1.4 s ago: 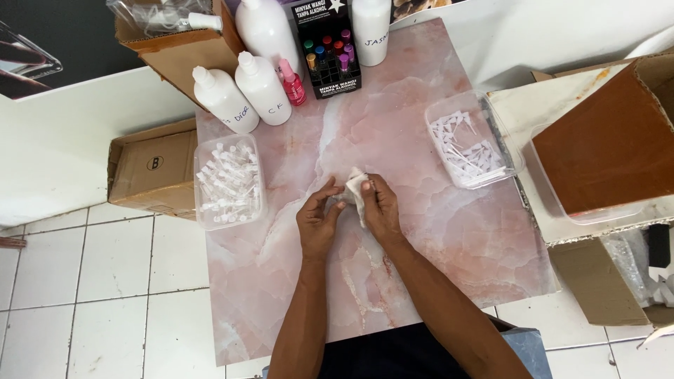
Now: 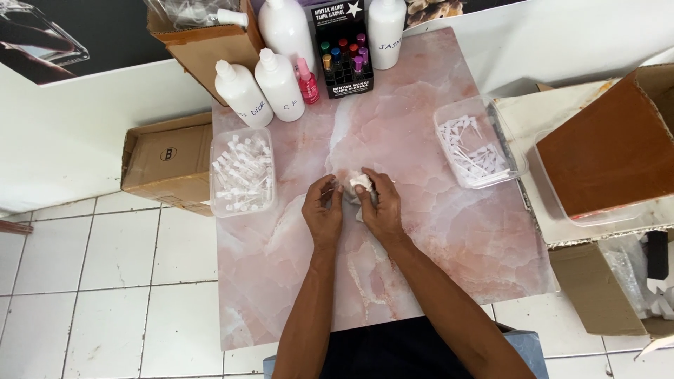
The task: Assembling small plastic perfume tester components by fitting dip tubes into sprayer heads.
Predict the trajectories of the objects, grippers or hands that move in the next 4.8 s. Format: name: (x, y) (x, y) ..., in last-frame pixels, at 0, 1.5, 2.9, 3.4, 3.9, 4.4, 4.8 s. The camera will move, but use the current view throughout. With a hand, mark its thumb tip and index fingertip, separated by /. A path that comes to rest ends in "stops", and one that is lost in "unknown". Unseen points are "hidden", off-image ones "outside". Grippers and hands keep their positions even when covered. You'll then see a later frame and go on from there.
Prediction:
white wiping cloth: (359, 189) (362, 222) stops
small clear tester vial: (339, 187) (351, 188) (358, 180) stops
small white tester cap: hidden hidden hidden (476, 131) (394, 141) (340, 168) (343, 170)
left hand: (340, 187)/(332, 175) (358, 186)/(359, 174) (457, 147)/(470, 139) (445, 138)/(457, 127) (399, 147)/(399, 135) (340, 166)/(334, 154) (345, 174)/(339, 164)
right hand: (358, 185)/(359, 176) (431, 197)/(424, 196) (473, 154)/(467, 153) (484, 134)/(476, 131) (397, 141)/(397, 133) (372, 170)/(365, 161) (359, 187)/(359, 173)

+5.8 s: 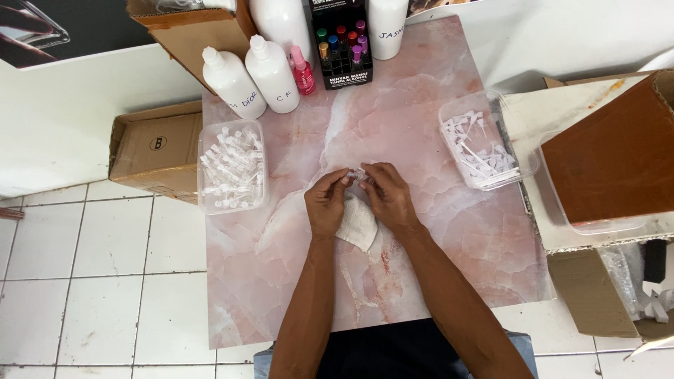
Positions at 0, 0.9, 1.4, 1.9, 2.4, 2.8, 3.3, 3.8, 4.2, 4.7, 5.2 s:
small white tester cap: (351, 174) (352, 184) (352, 185) (353, 186) (353, 187) (353, 189) (354, 189) (354, 187) (355, 190) (354, 181) (349, 183)
left hand: (346, 177)/(348, 170) (353, 184)/(353, 175) (351, 185)/(354, 176) (353, 187)/(357, 179) (353, 187)/(357, 179) (354, 189)/(356, 181) (354, 189)/(356, 183) (356, 188)/(356, 181) (357, 190)/(357, 184) (356, 186)/(353, 174) (348, 182)/(351, 180)
right hand: (362, 181)/(361, 166) (370, 182)/(370, 165) (368, 185)/(366, 169) (368, 187)/(367, 173) (368, 188)/(366, 175) (368, 190)/(366, 177) (368, 191)/(367, 178) (369, 189)/(369, 177) (367, 192)/(367, 179) (365, 187)/(366, 172) (361, 188)/(361, 177)

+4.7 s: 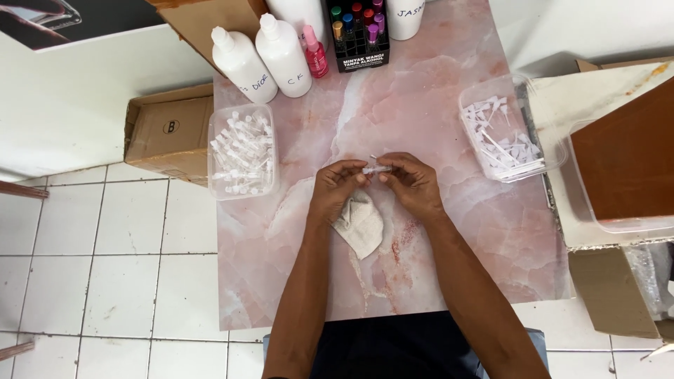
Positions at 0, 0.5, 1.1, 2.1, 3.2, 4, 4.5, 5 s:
left hand: (368, 175)/(365, 162) (360, 171)/(363, 169) (360, 170)/(363, 169) (210, 166)/(209, 156) (398, 127)/(403, 119) outside outside outside
right hand: (378, 176)/(379, 161) (374, 178)/(373, 166) (373, 178)/(374, 165) (264, 143)/(268, 129) (517, 114)/(516, 104) outside (642, 172)/(634, 180) (608, 171)/(606, 183)

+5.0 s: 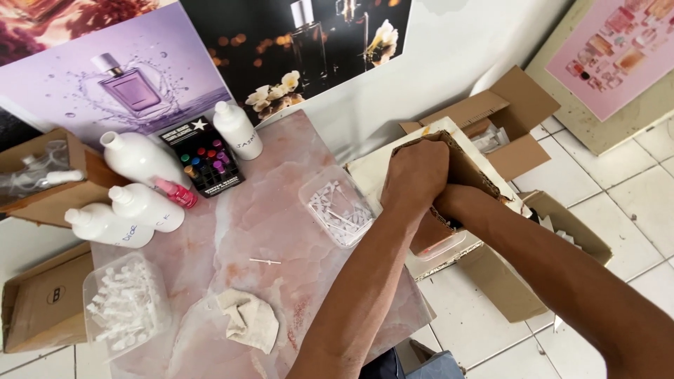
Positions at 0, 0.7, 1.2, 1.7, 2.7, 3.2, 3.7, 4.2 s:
white wiping cloth: (249, 319) (249, 319) (249, 319) (249, 319) (252, 320) (226, 284) (235, 283) (242, 287)
small clear tester vial: hidden (447, 169) (344, 198) (237, 275) (207, 284) (215, 282) (221, 283) (225, 283)
left hand: (427, 167)/(431, 177) (443, 134)/(446, 140) (342, 204)/(339, 186) (254, 270)/(241, 256) (215, 282)/(204, 272) (222, 282)/(213, 271) (229, 283)/(223, 277) (228, 283)/(219, 275)
right hand: (433, 206)/(437, 214) (447, 184)/(440, 164) (337, 209)/(340, 190) (240, 265)/(232, 264) (233, 308)/(230, 304) (218, 279)/(210, 272) (219, 284)/(220, 272) (234, 275)/(232, 268)

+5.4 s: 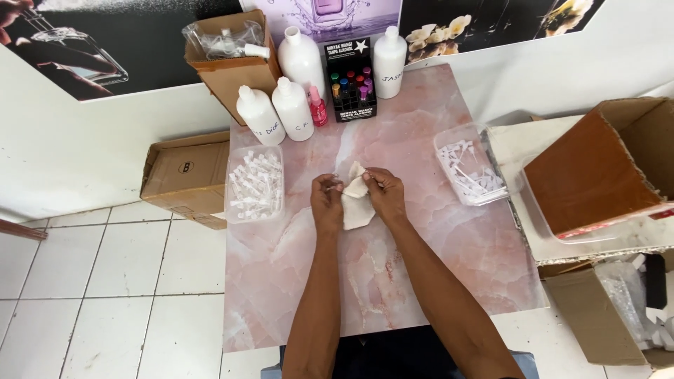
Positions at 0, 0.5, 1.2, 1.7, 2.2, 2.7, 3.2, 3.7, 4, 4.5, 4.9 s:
white wiping cloth: (356, 200) (360, 220) (356, 244) (342, 197) (339, 199) (336, 194) (342, 199) (341, 201) (341, 200) (339, 197) (331, 196)
small clear tester vial: (336, 185) (350, 189) (327, 187) hidden hidden hidden hidden hidden hidden (324, 192) (328, 193)
left hand: (337, 184)/(332, 175) (354, 190)/(351, 180) (332, 192)/(327, 185) (339, 202)/(338, 191) (343, 201)/(341, 201) (329, 203)/(321, 190) (331, 196)/(330, 190) (331, 198)/(330, 188) (338, 205)/(337, 195) (323, 197)/(319, 181) (330, 202)/(324, 194)
right hand: (365, 172)/(360, 170) (380, 170)/(379, 196) (362, 234)/(367, 235) (347, 183)/(338, 183) (341, 186)/(342, 185) (334, 205)/(328, 188) (340, 200)/(338, 190) (344, 198)/(341, 191) (345, 197)/(341, 192) (345, 193)/(346, 185) (332, 206)/(332, 188)

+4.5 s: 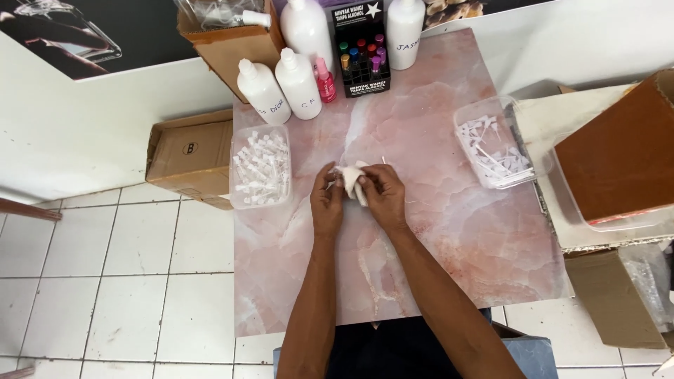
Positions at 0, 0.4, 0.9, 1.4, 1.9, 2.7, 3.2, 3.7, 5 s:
white wiping cloth: (354, 181) (346, 181) (356, 184) (368, 174) (349, 186) (358, 175) (374, 171) (350, 177) (352, 196)
small clear tester vial: (337, 175) (341, 176) (347, 177) (351, 181) (348, 182) (344, 184) (357, 182) hidden hidden
left hand: (336, 180)/(331, 163) (344, 185)/(337, 176) (345, 176)/(354, 189) (340, 174)/(351, 192) (342, 185)/(352, 186) (334, 175)/(350, 182) (356, 188)/(364, 199) (340, 187)/(345, 179) (339, 181)/(346, 184)
right hand: (360, 176)/(361, 167) (346, 190)/(346, 171) (357, 181)/(351, 175) (385, 168)/(372, 164) (354, 185)/(352, 173) (359, 188)/(363, 171) (379, 170)/(377, 170) (354, 190)/(350, 186) (351, 192)/(348, 183)

